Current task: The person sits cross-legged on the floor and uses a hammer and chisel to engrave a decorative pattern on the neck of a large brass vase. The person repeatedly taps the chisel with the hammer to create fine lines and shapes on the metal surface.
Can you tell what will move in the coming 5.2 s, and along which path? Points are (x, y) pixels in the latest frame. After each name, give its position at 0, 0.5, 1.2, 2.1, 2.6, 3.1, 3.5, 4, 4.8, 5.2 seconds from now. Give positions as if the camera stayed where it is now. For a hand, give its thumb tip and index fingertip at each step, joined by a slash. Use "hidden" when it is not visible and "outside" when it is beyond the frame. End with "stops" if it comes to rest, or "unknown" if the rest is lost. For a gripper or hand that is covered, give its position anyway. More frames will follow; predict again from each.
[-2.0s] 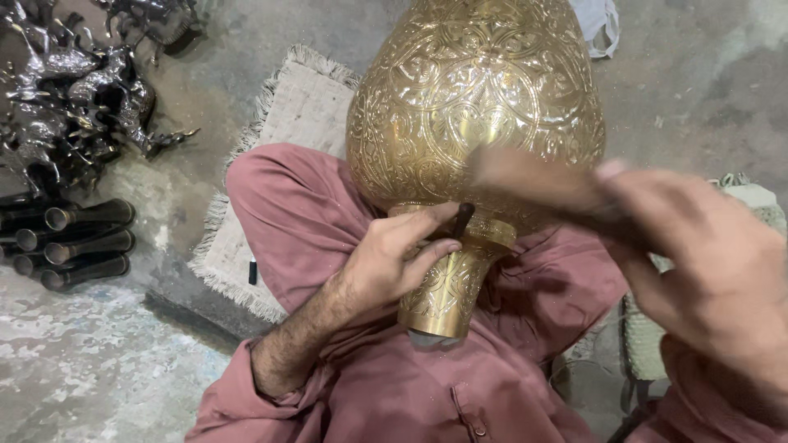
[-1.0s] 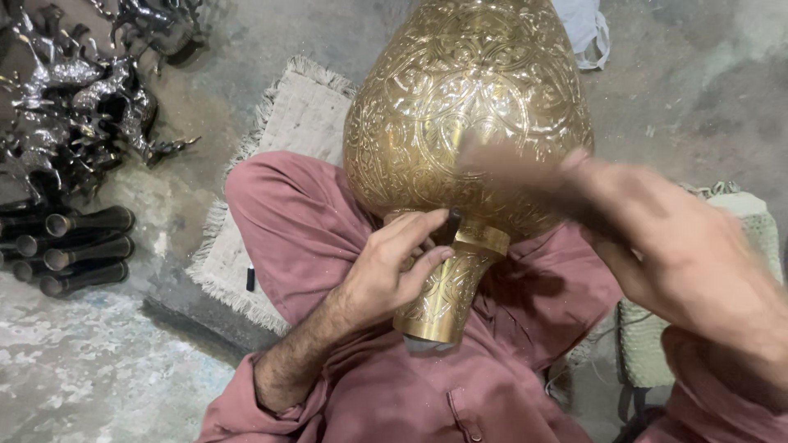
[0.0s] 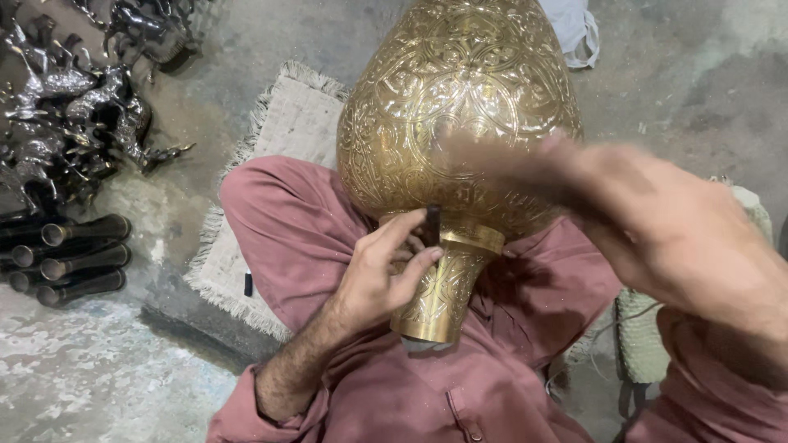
wooden stick mallet: (566, 185) (564, 178) (613, 220) (534, 360) (559, 320) (537, 280) (593, 306) (560, 230) (577, 210) (564, 176)
small dark metal chisel: (432, 228) (421, 240) (464, 241) (481, 317) (484, 284) (494, 269) (485, 265) (433, 235) (416, 235) (433, 227)
left hand: (436, 255)/(425, 211) (432, 261)/(419, 223) (456, 266)/(467, 226) (447, 294)/(480, 309) (436, 281)/(495, 271) (444, 266)/(497, 256) (435, 271)/(495, 256) (430, 257)/(434, 217) (428, 257)/(417, 226) (435, 253)/(440, 208)
right hand: (586, 219)/(542, 170) (565, 201)/(522, 138) (588, 261)/(603, 205) (514, 360)/(568, 349) (526, 330)/(573, 295) (534, 313)/(568, 265) (566, 329)/(626, 288) (567, 265)/(571, 202) (573, 215)/(518, 159) (578, 234)/(577, 144)

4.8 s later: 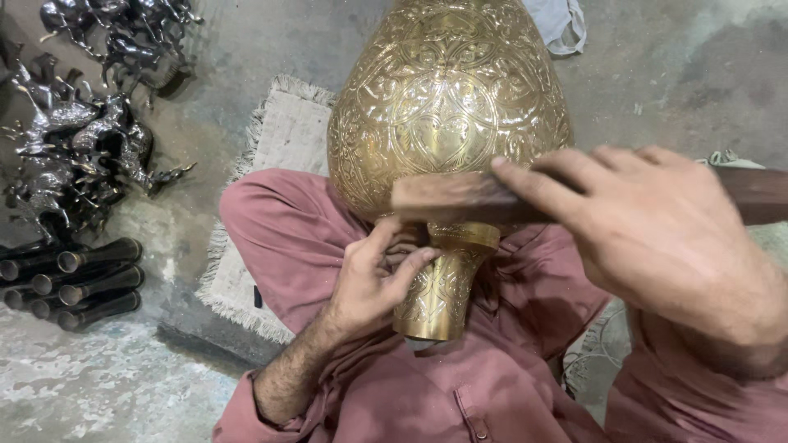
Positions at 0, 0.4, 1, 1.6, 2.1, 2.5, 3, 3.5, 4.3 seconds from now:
wooden stick mallet: (573, 197) (559, 164) (590, 146) (618, 125) (591, 139) (565, 174) (569, 163) (596, 180) (576, 240)
small dark metal chisel: (416, 235) (432, 225) (440, 222) (432, 225) (439, 220) (439, 221) (446, 225) (445, 228) (475, 249)
left hand: (429, 256)/(416, 226) (436, 251)/(436, 207) (437, 248)/(436, 205) (433, 251)/(432, 209) (436, 249)/(432, 205) (435, 250)/(435, 204) (437, 252)/(443, 208) (438, 254)/(441, 211) (450, 268)/(478, 237)
right hand: (570, 203)/(508, 151) (578, 221)/(570, 131) (584, 198)/(584, 170) (565, 195)/(579, 171) (581, 182)/(581, 161) (585, 183)/(581, 162) (589, 199)/(579, 173) (579, 204)/(582, 182) (577, 254)/(592, 227)

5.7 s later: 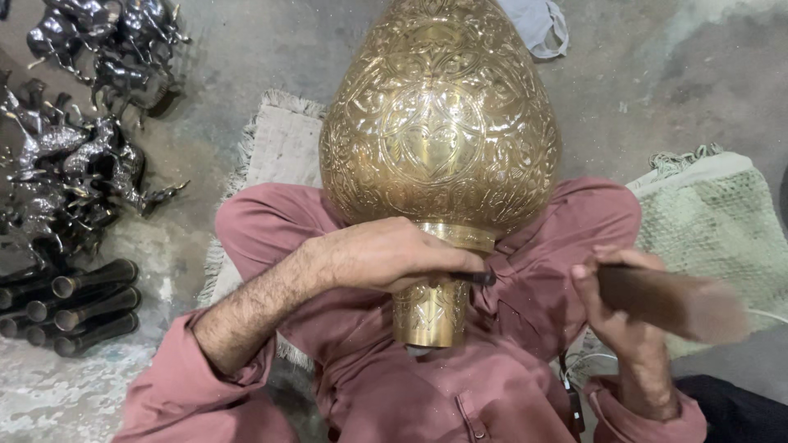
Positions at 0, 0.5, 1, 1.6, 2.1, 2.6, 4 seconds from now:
wooden stick mallet: (659, 298) (537, 227) (529, 170) (451, 167) (539, 177) (588, 176) (543, 204)
small dark metal chisel: (475, 277) (438, 244) (399, 238) (386, 249) (416, 236) (453, 241) (448, 237)
left hand: (424, 283)/(480, 266) (432, 264)/(445, 244) (411, 257)/(398, 227) (407, 263)/(383, 243) (423, 260)/(417, 234) (436, 265)/(448, 229) (435, 260)/(440, 221)
right hand: (572, 273)/(603, 254) (561, 229)/(571, 205) (542, 159)/(539, 157) (475, 164)/(479, 146) (552, 174)/(547, 161) (572, 205)/(565, 184) (558, 213)/(558, 199)

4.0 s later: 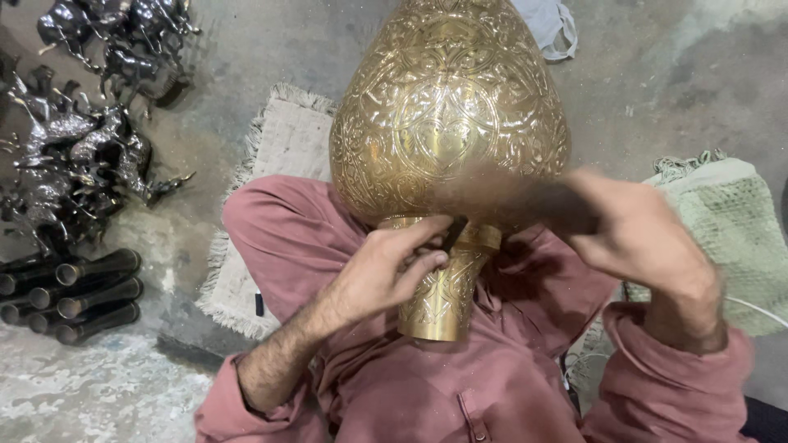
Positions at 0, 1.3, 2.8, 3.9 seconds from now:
wooden stick mallet: (548, 204) (514, 184) (535, 205) (545, 225)
small dark metal chisel: (453, 234) (412, 244) (449, 239) (448, 232)
left hand: (440, 257)/(446, 219) (423, 261)/(413, 237) (444, 258)/(440, 246) (439, 255)/(453, 221)
right hand: (562, 214)/(563, 200) (525, 173)/(505, 164) (555, 211)/(547, 191) (562, 255)/(552, 210)

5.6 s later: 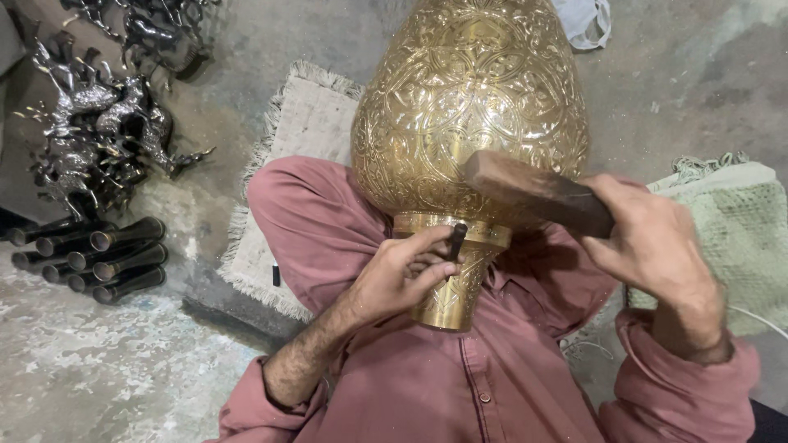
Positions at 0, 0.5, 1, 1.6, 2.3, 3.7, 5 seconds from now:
wooden stick mallet: (560, 201) (554, 230) (553, 216) (561, 253) (587, 279) (509, 203) (491, 201)
small dark metal chisel: (456, 244) (455, 255) (462, 250) (471, 261) (485, 283) (417, 255) (418, 261)
left hand: (450, 271)/(453, 227) (455, 276)/(456, 247) (456, 276)/(461, 237) (462, 283)/(480, 255) (461, 292)/(494, 276) (425, 273)/(413, 260) (431, 277)/(424, 256)
right hand: (582, 225)/(587, 195) (572, 240)/(566, 212) (572, 243)/(558, 199) (574, 265)/(574, 230) (555, 267)/(565, 242) (491, 193)/(490, 177) (480, 198)/(474, 178)

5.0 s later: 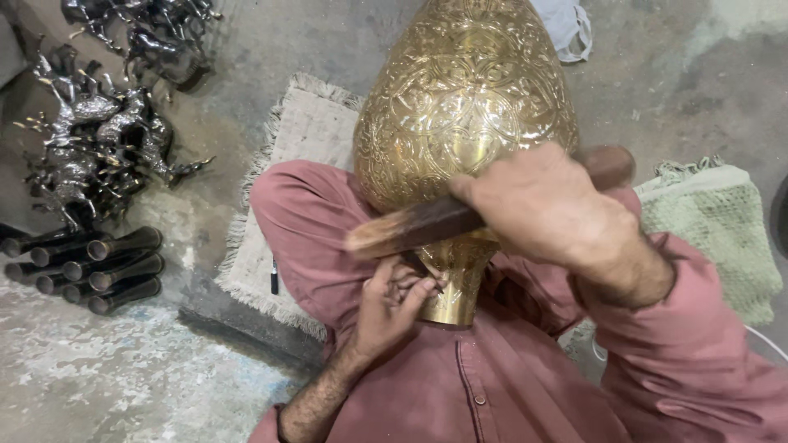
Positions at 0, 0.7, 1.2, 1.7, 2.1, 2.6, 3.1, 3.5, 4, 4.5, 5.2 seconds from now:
wooden stick mallet: (486, 203) (481, 199) (531, 169) (515, 216) (515, 219) (500, 156) (480, 226) (477, 208) (510, 226) (557, 252) (547, 260)
small dark metal chisel: (416, 266) (427, 264) (439, 244) (453, 246) (449, 246) (432, 253) (414, 269) (420, 266) (445, 258) (471, 265) (478, 270)
left hand: (429, 281)/(421, 261) (431, 285)/(427, 255) (439, 268)/(439, 228) (451, 268)/(452, 228) (449, 269)/(452, 231) (436, 275)/(430, 237) (429, 280)/(413, 278) (430, 282)/(415, 256) (447, 275)/(442, 247) (458, 284)/(481, 249) (462, 289)/(489, 259)
right hand: (476, 201)/(470, 182) (529, 215)/(505, 207) (556, 216)/(557, 156) (545, 224)/(542, 202) (552, 228)/(539, 207) (539, 195)/(524, 176) (478, 214)/(468, 199) (515, 207)/(496, 198) (546, 231)/(531, 205) (544, 280)/(561, 238) (533, 282)/(543, 265)

